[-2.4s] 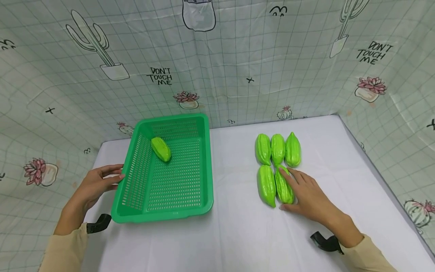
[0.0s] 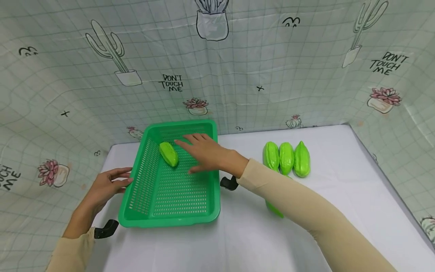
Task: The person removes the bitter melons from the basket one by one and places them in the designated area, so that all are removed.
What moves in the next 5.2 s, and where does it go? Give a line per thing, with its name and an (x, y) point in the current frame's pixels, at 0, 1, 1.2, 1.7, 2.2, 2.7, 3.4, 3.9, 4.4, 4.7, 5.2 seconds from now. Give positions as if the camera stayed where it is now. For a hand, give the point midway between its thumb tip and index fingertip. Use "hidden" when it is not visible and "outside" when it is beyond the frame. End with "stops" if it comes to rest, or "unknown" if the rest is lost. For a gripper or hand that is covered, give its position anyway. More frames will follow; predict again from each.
green bitter melon: (169, 154) (169, 154) (169, 154) (167, 154) (168, 156) (168, 158) (175, 165) (180, 162) (192, 163) (207, 162) (231, 162)
right hand: (184, 157) (171, 155) (170, 156) (168, 158) (168, 161) (168, 163) (174, 170) (179, 167) (191, 169) (205, 169) (228, 169)

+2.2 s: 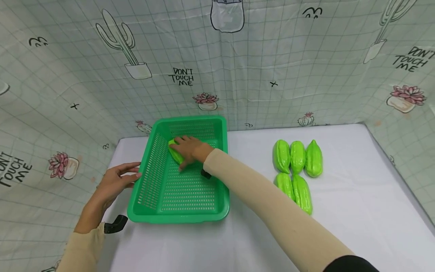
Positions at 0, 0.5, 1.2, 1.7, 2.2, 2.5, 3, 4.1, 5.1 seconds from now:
green bitter melon: (176, 152) (176, 154) (183, 161) (189, 158) (202, 160) (217, 160) (242, 160) (310, 175) (324, 195)
right hand: (176, 157) (176, 159) (182, 166) (188, 163) (200, 166) (215, 167) (239, 168) (304, 180) (319, 199)

